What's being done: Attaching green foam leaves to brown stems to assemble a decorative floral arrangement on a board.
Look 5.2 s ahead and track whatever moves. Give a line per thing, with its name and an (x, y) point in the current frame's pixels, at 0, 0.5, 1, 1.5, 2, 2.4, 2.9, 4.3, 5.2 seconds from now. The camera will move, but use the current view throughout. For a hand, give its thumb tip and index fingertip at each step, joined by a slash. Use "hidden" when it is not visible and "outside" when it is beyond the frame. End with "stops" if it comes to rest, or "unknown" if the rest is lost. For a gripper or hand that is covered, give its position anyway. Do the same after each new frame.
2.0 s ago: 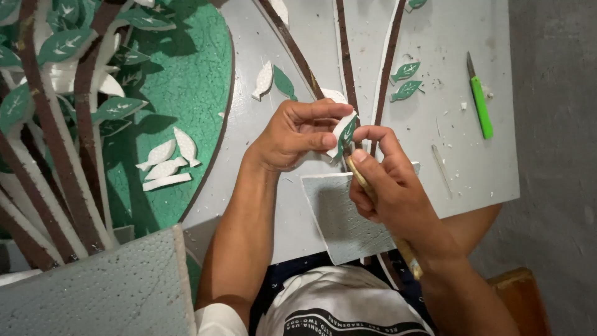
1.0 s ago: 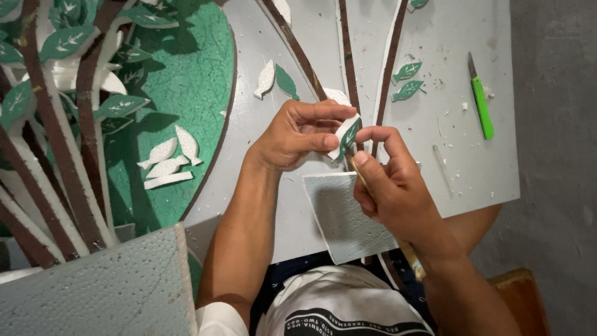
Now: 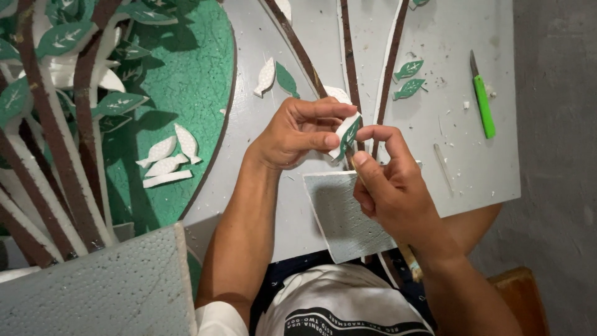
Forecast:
green foam leaf: (348, 135) (346, 133) (343, 124) (354, 138) (362, 89) (330, 53) (328, 62) stops
green foam leaf: (337, 95) (337, 95) (337, 95) (337, 95) (337, 95) (337, 95) (337, 95) (337, 123) (339, 119)
knife with yellowish wooden handle: (382, 207) (384, 208) (378, 207) (400, 175) (393, 106) (345, 52) (373, 80) (400, 185) (363, 185)
left hand: (338, 143)/(349, 110) (337, 141)/(349, 106) (336, 132)/(345, 95) (342, 148)/(354, 96) (317, 101)/(314, 56) (239, 76)/(273, 54) (247, 79)/(282, 58) (326, 127)/(339, 100) (329, 127)/(344, 98)
right hand: (362, 158)/(355, 137) (362, 159)/(352, 134) (354, 179)/(361, 130) (366, 150)/(377, 120) (355, 116)/(365, 81) (340, 70)/(336, 40) (358, 96)/(358, 64) (389, 135)/(378, 116) (360, 144)/(352, 124)

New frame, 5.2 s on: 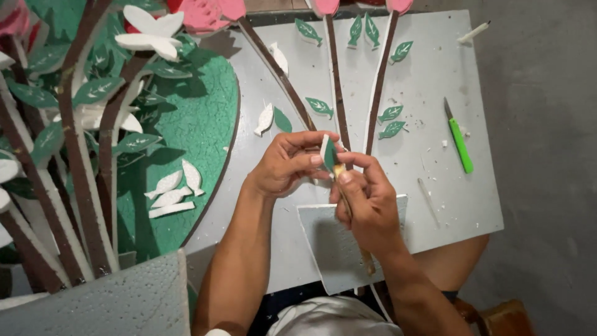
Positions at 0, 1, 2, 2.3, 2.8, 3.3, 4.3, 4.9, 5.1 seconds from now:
knife with yellowish wooden handle: (353, 213) (356, 214) (356, 214) (356, 216) (359, 225) (360, 217) (360, 220) (361, 229) (372, 236)
right hand: (348, 176)/(341, 158) (350, 174)/(340, 155) (348, 175)/(340, 155) (345, 180)/(340, 155) (346, 188)/(340, 156) (353, 172)/(345, 142) (347, 176)/(342, 151) (345, 188)/(341, 151) (356, 196)/(352, 162)

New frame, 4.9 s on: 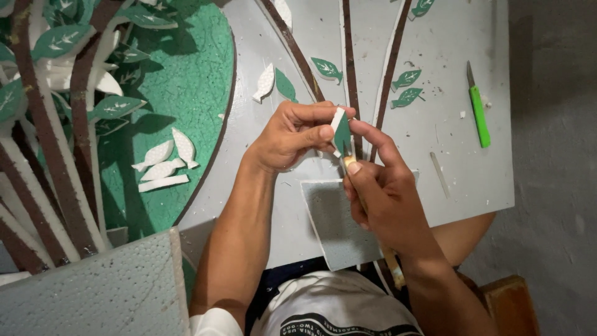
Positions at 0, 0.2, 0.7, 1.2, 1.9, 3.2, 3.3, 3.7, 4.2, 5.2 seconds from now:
knife with yellowish wooden handle: (371, 211) (383, 219) (373, 186) (373, 185) (373, 184) (371, 190) (371, 190) (371, 193) (374, 198) (379, 204)
left hand: (335, 130)/(349, 108) (335, 126)/(349, 104) (332, 123)/(346, 105) (333, 123)/(349, 104) (334, 127)/(349, 105) (334, 130)/(346, 107) (333, 130)/(345, 107) (333, 129)/(345, 106) (333, 128)/(344, 106) (324, 123)/(340, 104)
right hand: (355, 165)/(351, 122) (366, 175)/(363, 136) (360, 136)/(352, 121) (361, 136)/(353, 119) (361, 137)/(353, 120) (351, 146)/(348, 122) (351, 147)/(347, 123) (352, 150)/(349, 124) (352, 155)/(348, 124) (365, 159)/(357, 129)

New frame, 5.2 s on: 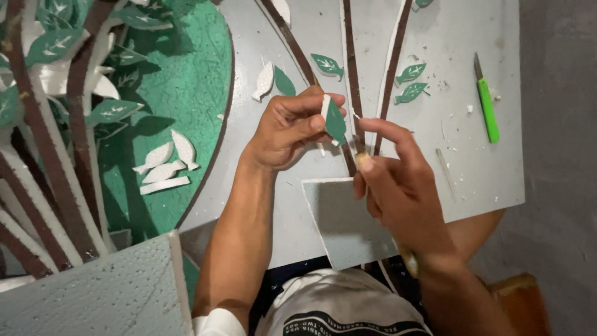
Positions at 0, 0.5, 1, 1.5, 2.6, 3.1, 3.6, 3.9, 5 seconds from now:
knife with yellowish wooden handle: (381, 205) (355, 178) (357, 178) (357, 178) (380, 200) (376, 187) (382, 193) (386, 195) (372, 185)
right hand: (366, 159)/(357, 127) (343, 149)/(343, 131) (345, 149)/(341, 132) (344, 150)/(342, 132) (361, 159)/(351, 148) (359, 143)/(349, 137) (358, 148)/(350, 147) (360, 151)/(350, 151) (356, 142)/(351, 130)

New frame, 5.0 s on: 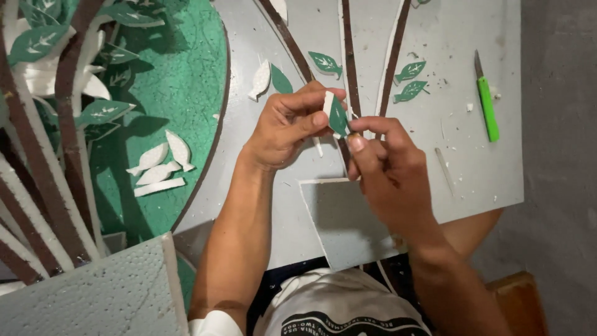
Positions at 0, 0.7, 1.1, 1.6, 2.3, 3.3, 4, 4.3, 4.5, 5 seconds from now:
knife with yellowish wooden handle: (372, 187) (366, 183) (369, 189) (358, 179) (360, 178) (376, 197) (375, 195) (375, 194) (376, 194) (382, 195)
left hand: (325, 118)/(341, 96) (327, 123)/(340, 98) (328, 124)/(341, 100) (323, 123)/(336, 96) (321, 122)/(336, 99) (325, 123)/(341, 100) (326, 124)/(345, 103) stops
right hand: (356, 143)/(350, 131) (350, 141)/(345, 131) (350, 149)/(349, 136) (353, 144)/(349, 121) (346, 156)/(350, 130) (369, 155)/(359, 131) (360, 148)/(351, 144) stops

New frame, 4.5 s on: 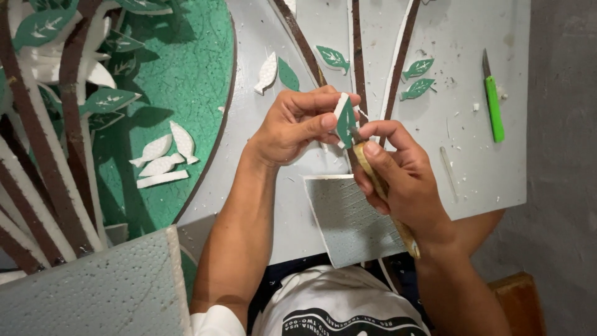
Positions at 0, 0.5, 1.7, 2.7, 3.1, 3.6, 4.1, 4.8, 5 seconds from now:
green foam leaf: (345, 120) (347, 122) (340, 111) (331, 95) (334, 98) stops
knife with yellowish wooden handle: (383, 191) (389, 192) (361, 196) (389, 182) (362, 165) (359, 166) (361, 167) (359, 173) (359, 174)
left hand: (335, 119)/(353, 99) (338, 124)/(355, 102) (333, 110)/(348, 86) (320, 97)/(335, 72) (327, 101)/(335, 72) (328, 102)/(334, 73) (329, 104)/(336, 77) stops
right hand: (369, 145)/(359, 140) (370, 144)/(357, 144) (334, 209)/(327, 188) (379, 146)/(375, 132) (362, 122)/(352, 100) (357, 121)/(347, 100) (358, 123)/(348, 102) (356, 123)/(350, 92) (355, 126)/(350, 95)

